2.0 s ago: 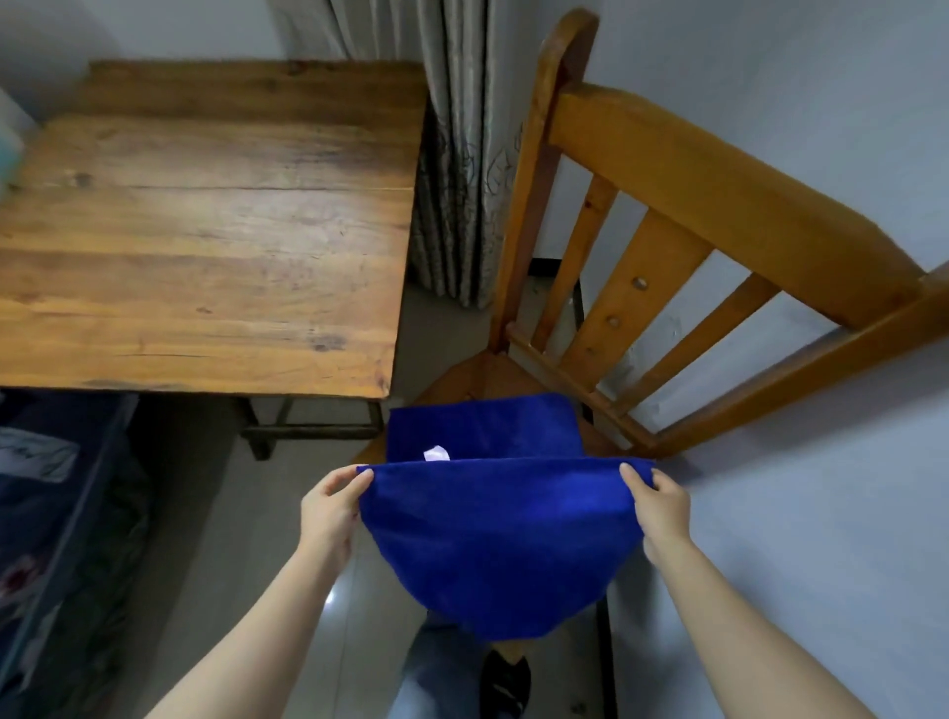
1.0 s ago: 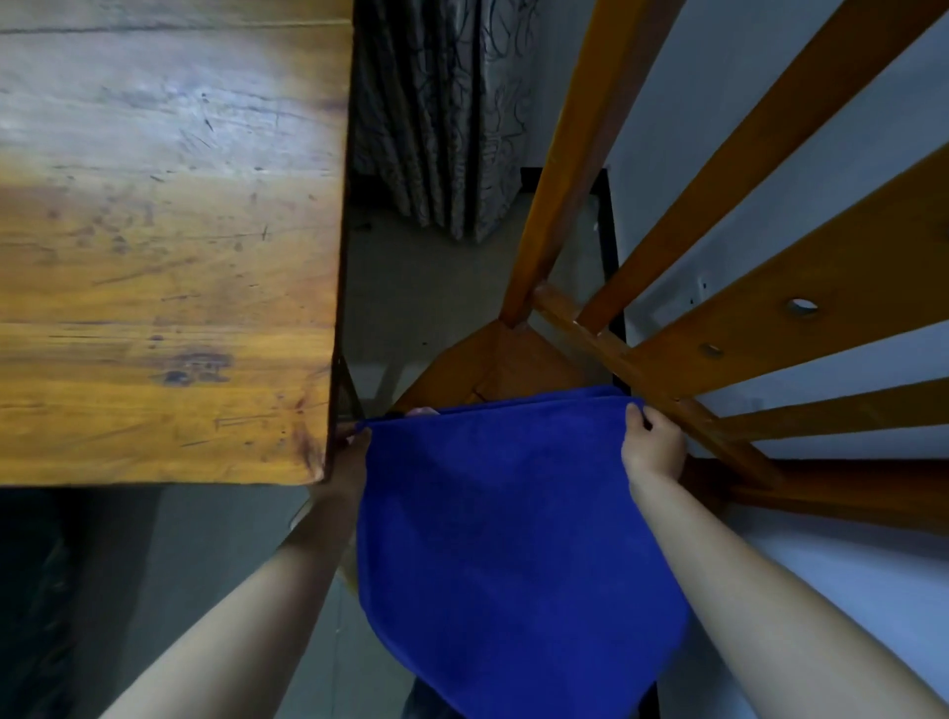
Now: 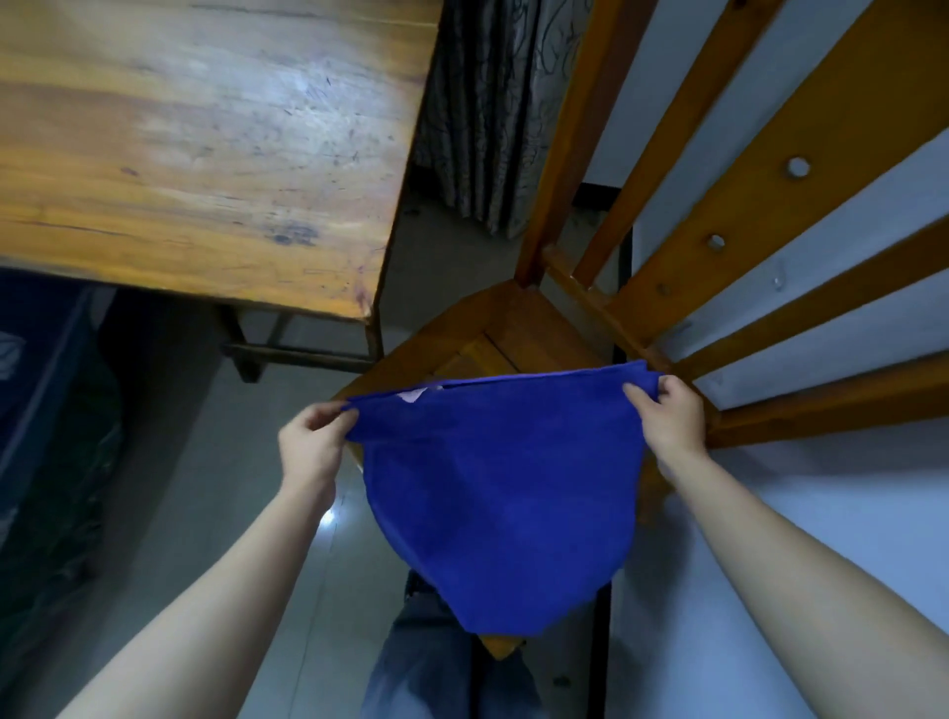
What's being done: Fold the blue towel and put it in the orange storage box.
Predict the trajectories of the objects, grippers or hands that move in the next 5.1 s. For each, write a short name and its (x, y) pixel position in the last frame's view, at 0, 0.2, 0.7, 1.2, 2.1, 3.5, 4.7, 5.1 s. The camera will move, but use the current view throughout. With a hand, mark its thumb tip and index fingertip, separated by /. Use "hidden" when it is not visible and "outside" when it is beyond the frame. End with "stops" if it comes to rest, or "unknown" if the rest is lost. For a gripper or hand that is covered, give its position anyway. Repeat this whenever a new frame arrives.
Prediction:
blue towel: (504, 492) (503, 495) (485, 436) (479, 522) (485, 485) (515, 500) (482, 497) (475, 491)
left hand: (357, 412)/(355, 404) (330, 412)/(331, 404) (97, 509)/(143, 446) (305, 587)/(302, 585) (353, 413)/(356, 404) (424, 555)/(422, 498) (419, 484)/(435, 495) (417, 482)/(416, 476)
right hand: (625, 381)/(632, 394) (652, 382)/(661, 396) (807, 353)/(813, 359) (640, 570)/(651, 581) (622, 449)/(628, 467) (609, 515)/(641, 507) (460, 513)/(480, 521) (468, 504)/(462, 493)

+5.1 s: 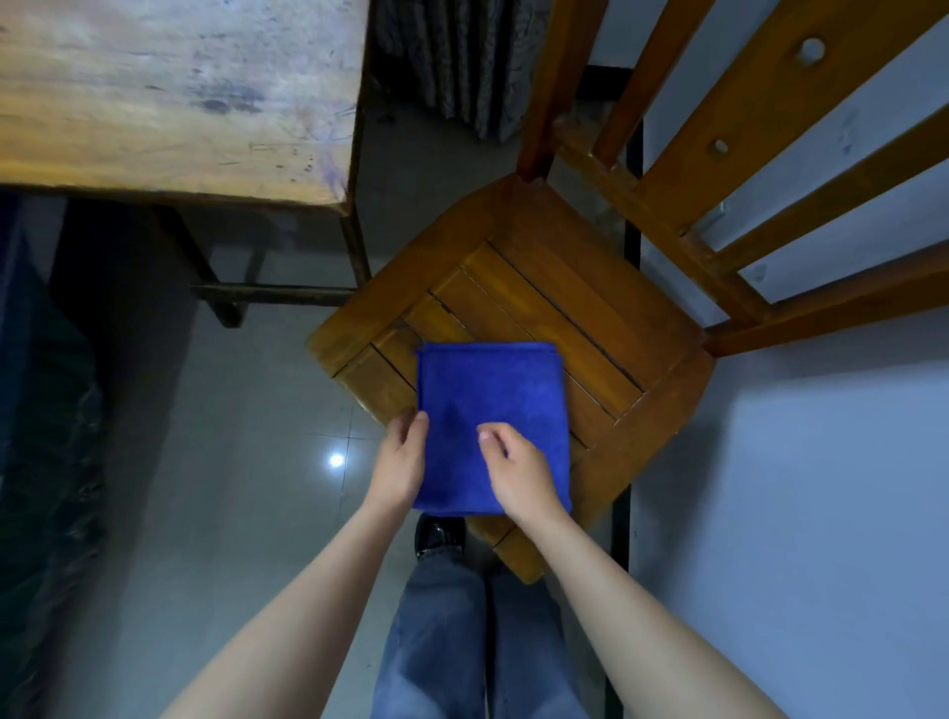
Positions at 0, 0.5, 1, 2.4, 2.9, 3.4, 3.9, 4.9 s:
left hand: (425, 410)/(423, 406) (485, 413)/(456, 370) (494, 500)/(478, 425) unknown
right hand: (484, 429)/(476, 419) (507, 414)/(534, 369) (512, 508)/(516, 443) unknown

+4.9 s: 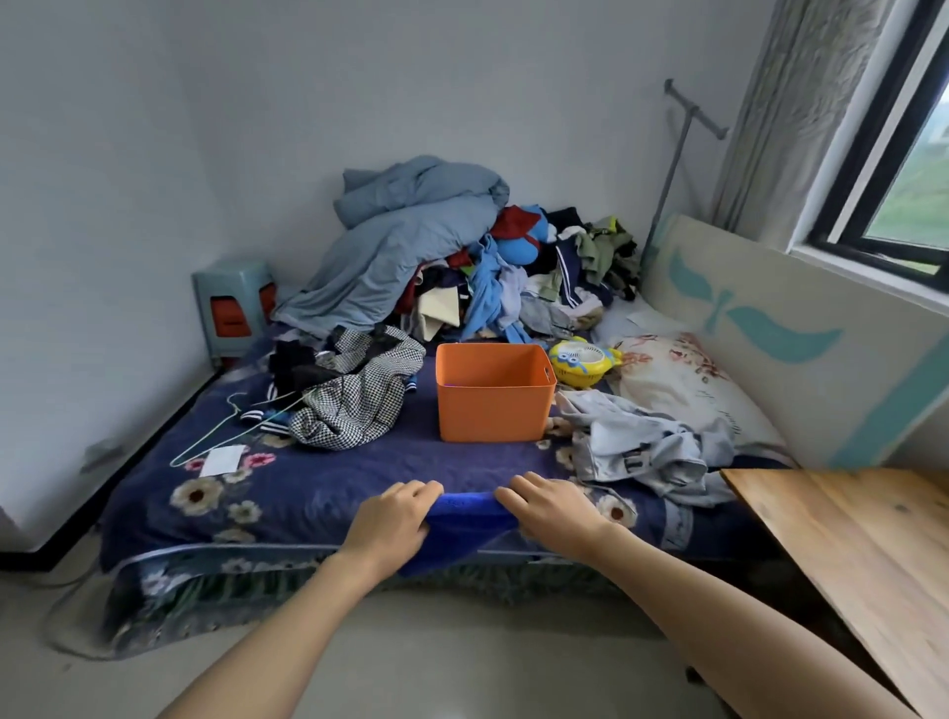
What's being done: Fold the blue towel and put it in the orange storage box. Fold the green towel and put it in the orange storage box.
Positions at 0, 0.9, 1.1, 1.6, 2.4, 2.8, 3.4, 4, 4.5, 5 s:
blue towel: (460, 526) (447, 392) (434, 371) (469, 340) (494, 353) (466, 399) (469, 394) (469, 394) (469, 394) hidden
left hand: (411, 540)/(433, 509) (421, 383)/(432, 371) (412, 359)/(423, 351) (444, 348)/(455, 333) (469, 354)/(477, 356) (452, 412)/(457, 398) (459, 358)/(460, 345) (463, 274)/(463, 252) (440, 307)/(425, 289) (377, 421)/(340, 423)
right hand: (519, 521)/(501, 496) (477, 384)/(468, 372) (460, 373)/(454, 353) (489, 336)/(483, 327) (508, 359)/(506, 356) (480, 412)/(475, 406) (500, 352)/(501, 351) (522, 288)/(524, 272) (508, 305)/(499, 287) (430, 382)/(402, 369)

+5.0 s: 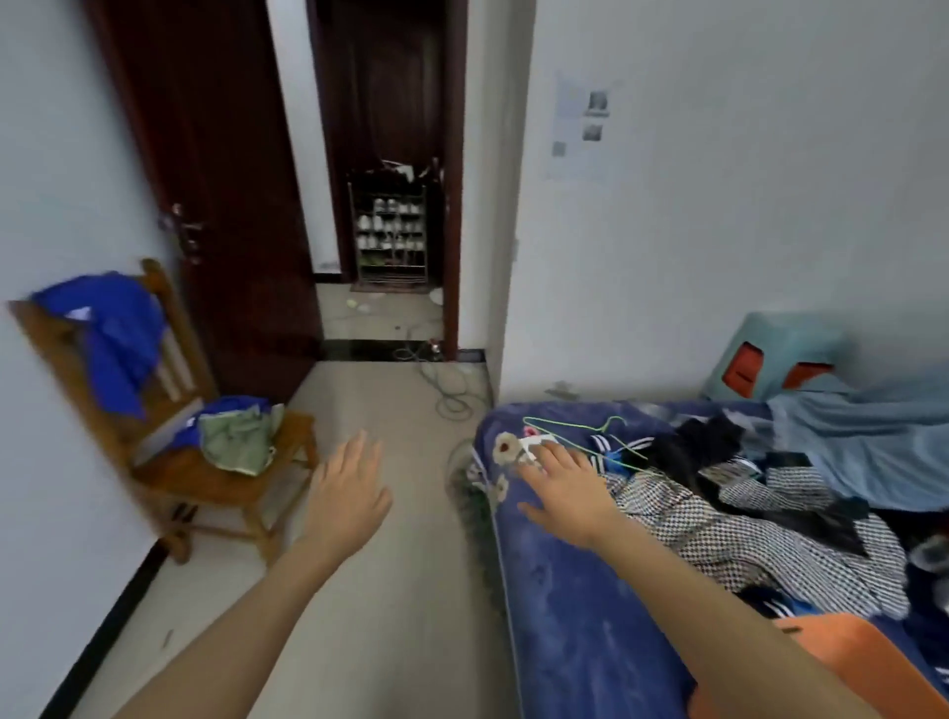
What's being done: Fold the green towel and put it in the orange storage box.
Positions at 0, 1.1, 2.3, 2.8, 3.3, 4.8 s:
green striped towel: (239, 439) (239, 439) (239, 439) (239, 439) (239, 439) (227, 400)
left hand: (383, 488)/(370, 452) (159, 440)/(128, 416) (260, 353)/(240, 350) (288, 355)/(272, 363) (262, 389)/(251, 402) (180, 378)/(185, 382)
right hand: (541, 556)/(536, 501) (296, 404)/(283, 387) (315, 319)/(303, 315) (312, 310)/(296, 311) (271, 344)/(254, 351) (201, 391)/(185, 401)

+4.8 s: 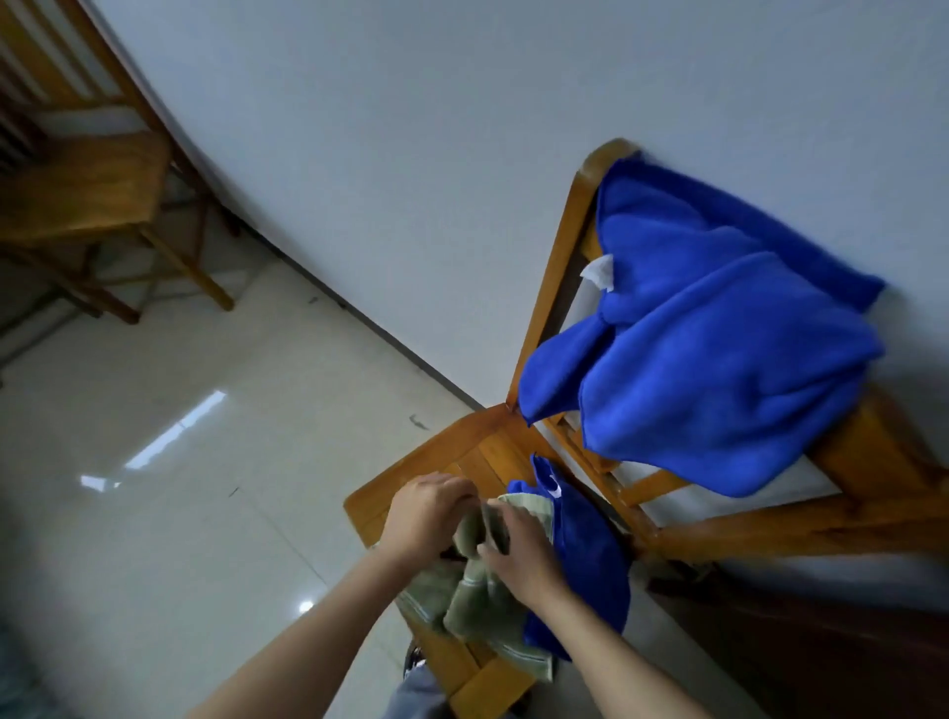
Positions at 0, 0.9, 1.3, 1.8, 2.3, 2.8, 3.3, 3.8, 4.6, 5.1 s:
green striped towel: (477, 590) (133, 604) (68, 559) outside (108, 494) (152, 439) outside (213, 701) outside (472, 664)
right hand: (476, 542)/(477, 504) outside unknown

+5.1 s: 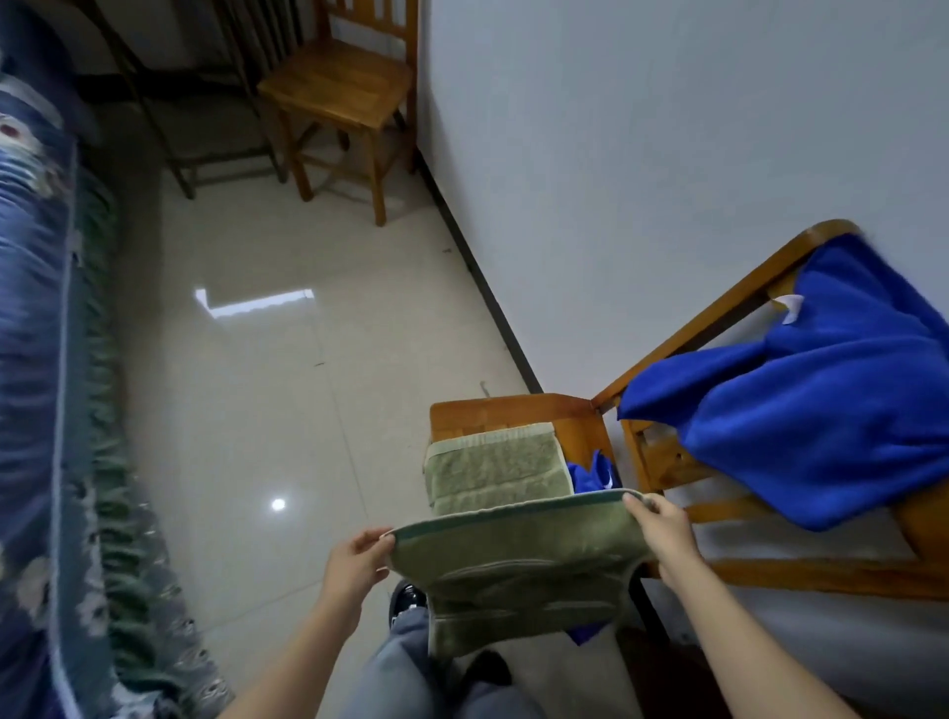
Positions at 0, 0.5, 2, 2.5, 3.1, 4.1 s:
green striped towel: (516, 551) (511, 523) (513, 517) (524, 518) (525, 517) (503, 348)
left hand: (391, 538)/(399, 535) (397, 471)/(401, 470) (435, 462)/(435, 459) (452, 440)/(451, 439) (450, 439)/(450, 437) (360, 336)/(370, 324)
right hand: (624, 495)/(619, 504) (572, 442)/(572, 447) (576, 429)/(579, 431) (600, 442)/(606, 439) (595, 441)/(601, 437) (635, 340)/(644, 332)

